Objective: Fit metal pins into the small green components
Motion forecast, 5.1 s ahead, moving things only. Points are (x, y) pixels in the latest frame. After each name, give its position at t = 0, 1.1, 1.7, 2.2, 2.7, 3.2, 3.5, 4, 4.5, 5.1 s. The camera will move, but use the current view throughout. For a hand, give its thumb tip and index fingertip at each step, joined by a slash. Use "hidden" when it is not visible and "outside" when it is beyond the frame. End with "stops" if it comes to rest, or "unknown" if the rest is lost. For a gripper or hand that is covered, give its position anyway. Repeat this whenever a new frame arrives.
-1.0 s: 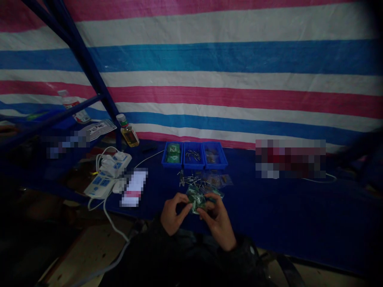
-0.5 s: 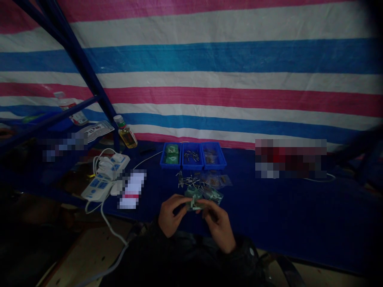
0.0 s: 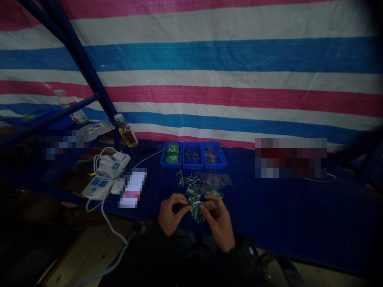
right hand: (202, 206)/(203, 200) (204, 205)/(206, 207) (201, 208)/(201, 206) (207, 205)/(202, 201) (204, 206)/(202, 208) (205, 205)/(202, 204) (204, 206)/(201, 201) (203, 205)/(205, 201) (204, 205)/(201, 202) (204, 205)/(204, 201)

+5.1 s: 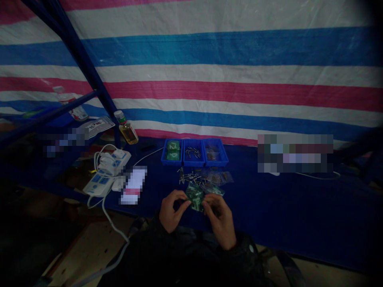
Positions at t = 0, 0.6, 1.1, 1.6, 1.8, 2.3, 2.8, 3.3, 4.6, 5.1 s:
small bag of green components: (197, 203) (196, 199) (196, 202) (196, 201) (196, 200) (196, 202) (197, 203) (196, 202) (174, 151) (173, 153)
left hand: (189, 201)/(187, 199) (188, 200)/(191, 198) (188, 201)/(191, 199) (187, 199)/(192, 199) (188, 201)/(190, 200) (185, 200)/(191, 197) (190, 203)/(191, 204) (184, 199)/(192, 198) (170, 150)/(172, 149) (179, 155)/(180, 157)
right hand: (204, 203)/(205, 198) (203, 203)/(202, 203) (204, 203)/(202, 201) (204, 204)/(201, 202) (204, 204)/(202, 206) (206, 203)/(202, 200) (204, 204)/(205, 207) (207, 203)/(202, 199) (202, 205)/(206, 203) (203, 203)/(204, 207)

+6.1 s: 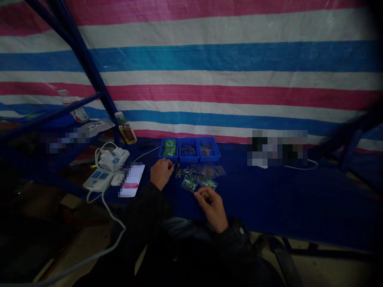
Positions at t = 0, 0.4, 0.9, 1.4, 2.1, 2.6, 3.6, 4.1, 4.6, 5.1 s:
small metal pin: hidden (181, 175) (196, 190) (196, 189) (197, 189) hidden hidden (190, 178) (198, 189) (197, 190)
left hand: (173, 166)/(173, 168) (182, 177)/(182, 178) (195, 192)/(195, 195) (196, 187)/(196, 190) (196, 188)/(196, 193) (183, 178)/(184, 191) (176, 177)/(176, 180) (188, 179)/(189, 181) (195, 186)/(196, 190) (194, 187)/(196, 191)
right hand: (196, 193)/(198, 197) (199, 191)/(196, 188) (198, 192)/(197, 193) (195, 193)/(196, 194) (199, 188)/(198, 196) (200, 187)/(199, 192) (201, 185)/(199, 186) (202, 190)/(198, 187) (206, 188)/(201, 192) (198, 194)/(197, 194)

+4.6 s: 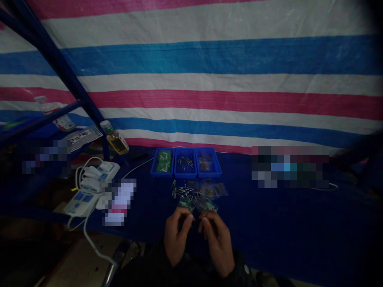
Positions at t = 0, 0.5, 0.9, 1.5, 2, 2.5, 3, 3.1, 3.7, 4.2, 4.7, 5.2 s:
small metal pin: (194, 218) (194, 220) (194, 220) (197, 219) (198, 220) (197, 221) (197, 222) (197, 222) (196, 222) (195, 222) (195, 220) (191, 171)
left hand: (191, 216)/(193, 220) (191, 217)/(192, 222) (190, 217)/(192, 221) (194, 220)/(195, 221) (196, 220)/(198, 224) (194, 220)/(195, 226) (193, 219)/(193, 229) (194, 220)/(194, 230) (192, 218)/(192, 230) (190, 216)/(190, 230) (191, 217)/(190, 228) (176, 202)/(176, 207)
right hand: (204, 219)/(199, 223) (195, 225)/(194, 223) (198, 223)/(196, 223) (201, 222)/(199, 223) (201, 221)/(198, 226) (199, 224)/(198, 227) (199, 225)/(198, 226) (199, 224)/(197, 228) (200, 224)/(198, 227) (200, 221)/(199, 230) (199, 221)/(198, 227) (194, 171)/(192, 176)

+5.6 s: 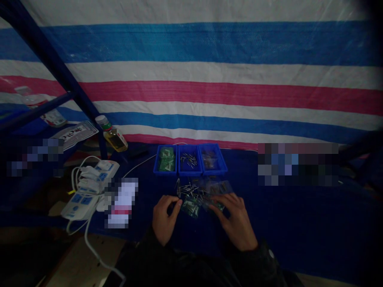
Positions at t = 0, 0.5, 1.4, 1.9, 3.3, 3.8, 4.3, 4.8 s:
clear bag of brownish parts: (208, 200) (208, 201) (205, 218) (204, 219) (202, 217) stops
left hand: (181, 201)/(181, 205) (182, 202)/(183, 203) (205, 219)/(205, 220) (205, 222)/(203, 224) (197, 217)/(199, 216) (198, 218)/(200, 218) (194, 215)/(201, 213) (197, 217)/(198, 218)
right hand: (211, 205)/(210, 200) (213, 208)/(207, 206) (211, 219)/(209, 228) (209, 221)/(207, 227) (207, 220)/(206, 213) (208, 221)/(204, 221) (210, 220)/(204, 214) (210, 218)/(210, 217)

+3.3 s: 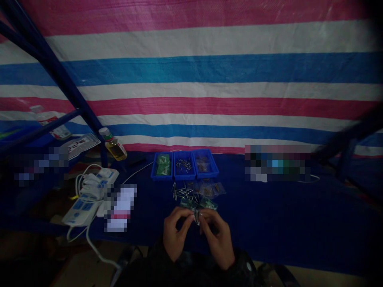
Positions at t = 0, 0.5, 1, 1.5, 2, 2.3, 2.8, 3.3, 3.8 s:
clear bag of brownish parts: (197, 216) (197, 213) (196, 216) (197, 214) (206, 173) (205, 164) stops
left hand: (192, 215)/(194, 215) (192, 216)/(195, 216) (189, 213)/(196, 212) (192, 215)/(193, 217) (188, 212)/(189, 215) (187, 211)/(188, 214) (180, 204)/(181, 205) stops
right hand: (201, 218)/(200, 213) (202, 218)/(199, 219) (204, 218)/(198, 213) (204, 216)/(204, 215) (216, 179)/(212, 174) (203, 189)/(198, 188) (196, 197)/(193, 195) (195, 198)/(196, 201) (196, 196)/(195, 199)

